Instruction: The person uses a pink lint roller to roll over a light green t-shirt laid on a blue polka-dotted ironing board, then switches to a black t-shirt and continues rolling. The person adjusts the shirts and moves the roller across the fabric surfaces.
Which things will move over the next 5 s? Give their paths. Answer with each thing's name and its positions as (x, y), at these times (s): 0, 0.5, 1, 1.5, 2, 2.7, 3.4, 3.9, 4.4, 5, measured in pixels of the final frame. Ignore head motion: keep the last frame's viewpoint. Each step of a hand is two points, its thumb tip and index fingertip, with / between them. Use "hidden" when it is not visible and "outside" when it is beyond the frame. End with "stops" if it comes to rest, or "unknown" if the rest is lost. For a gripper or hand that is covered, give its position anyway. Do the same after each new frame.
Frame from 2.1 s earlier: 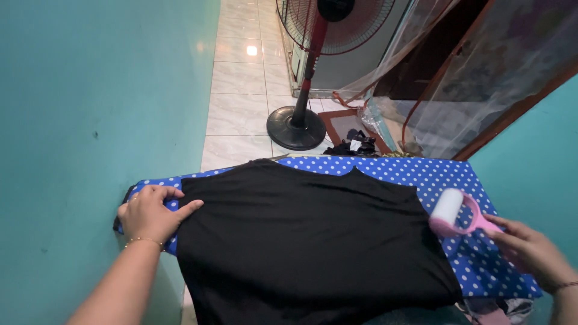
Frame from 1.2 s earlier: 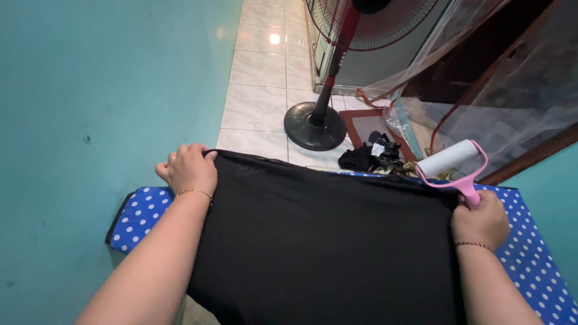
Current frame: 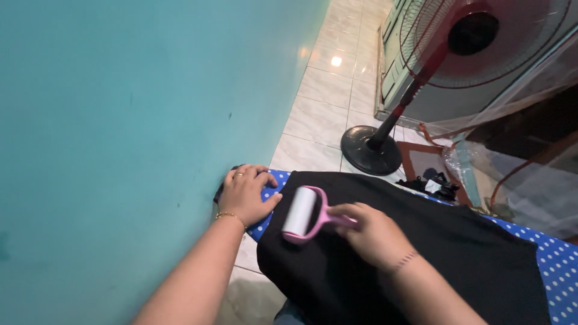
pink lint roller: (312, 216) (301, 209) (349, 234) (322, 226) (383, 258) (406, 262) (395, 255) (393, 253) (489, 317) (477, 303)
black t-shirt: (397, 255) (397, 255) (397, 255) (406, 268) (400, 273) (397, 280) stops
left hand: (279, 197)/(272, 188) (274, 188)/(270, 184) (284, 207)/(269, 192) (301, 207)/(288, 213) (281, 186)/(273, 183) (324, 222)/(322, 202) (325, 227)/(321, 200) stops
right hand: (339, 233)/(330, 214) (327, 227)/(317, 208) (364, 250)/(357, 229) (344, 248)/(338, 226) (408, 281)/(403, 258) (433, 283)/(425, 259) (419, 271)/(415, 257) (416, 270)/(414, 256) outside outside/(504, 313)

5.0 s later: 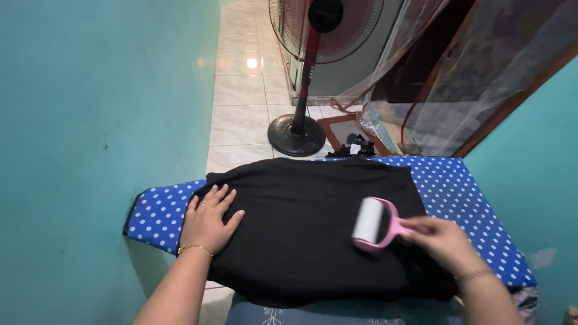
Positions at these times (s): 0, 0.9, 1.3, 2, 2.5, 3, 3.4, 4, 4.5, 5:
pink lint roller: (381, 224) (405, 216) (418, 226) (443, 250) (431, 243) (424, 169) (400, 144) (420, 146) (464, 227) (469, 236)
black t-shirt: (316, 231) (316, 231) (316, 231) (316, 231) (316, 231) (316, 231) (315, 216) (311, 220) (318, 221) (309, 217)
left hand: (242, 213)/(234, 190) (242, 213)/(235, 191) (242, 214)/(235, 192) (242, 214)/(235, 191) (240, 214)/(232, 192) (227, 173)/(209, 162) (215, 152)/(211, 153) (209, 175)/(192, 166) (183, 247)/(165, 249) (174, 256)/(156, 248)
right hand: (403, 235)/(401, 224) (424, 238)/(424, 227) (440, 245)/(440, 233) (473, 271)/(470, 259) (459, 264)/(458, 253) (428, 191)/(438, 198) (411, 162)/(418, 163) (421, 170)/(435, 173) (456, 270)/(467, 255) (441, 242)/(449, 231)

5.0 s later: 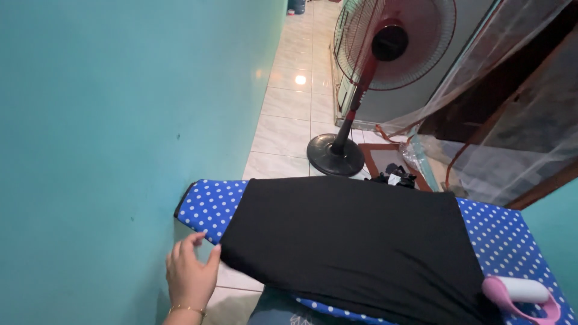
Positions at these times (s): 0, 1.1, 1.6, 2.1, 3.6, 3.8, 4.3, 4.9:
pink lint roller: (524, 300) (313, 199) (267, 193) (291, 198) (355, 217) (308, 204) (394, 230) (370, 220)
left hand: (216, 248)/(202, 238) (241, 190)/(239, 188) (246, 185)/(237, 181) (243, 192)/(238, 193) (255, 206)/(246, 185) stops
right hand: (489, 299)/(499, 289) (336, 205)/(332, 195) (289, 200)/(285, 189) (315, 207)/(311, 194) (383, 225)/(378, 213) (333, 216)/(330, 203) (425, 242)/(417, 228) (396, 233)/(393, 219)

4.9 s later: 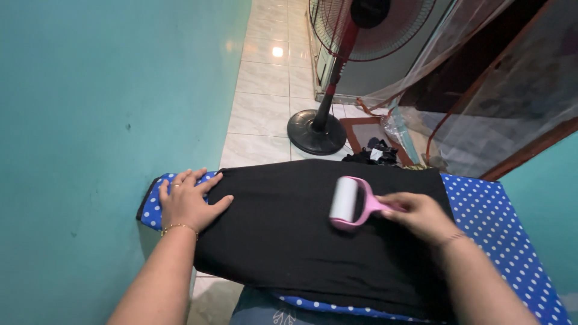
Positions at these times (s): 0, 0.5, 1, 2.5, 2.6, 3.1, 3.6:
pink lint roller: (357, 203) (353, 200) (420, 225) (423, 202) (438, 216) (435, 217) (488, 270)
right hand: (384, 216)/(380, 200) (380, 213)/(375, 199) (452, 240)/(448, 227) (441, 224)/(441, 211) (461, 244)/(460, 230) (455, 243)/(454, 230) (509, 306)/(517, 299)

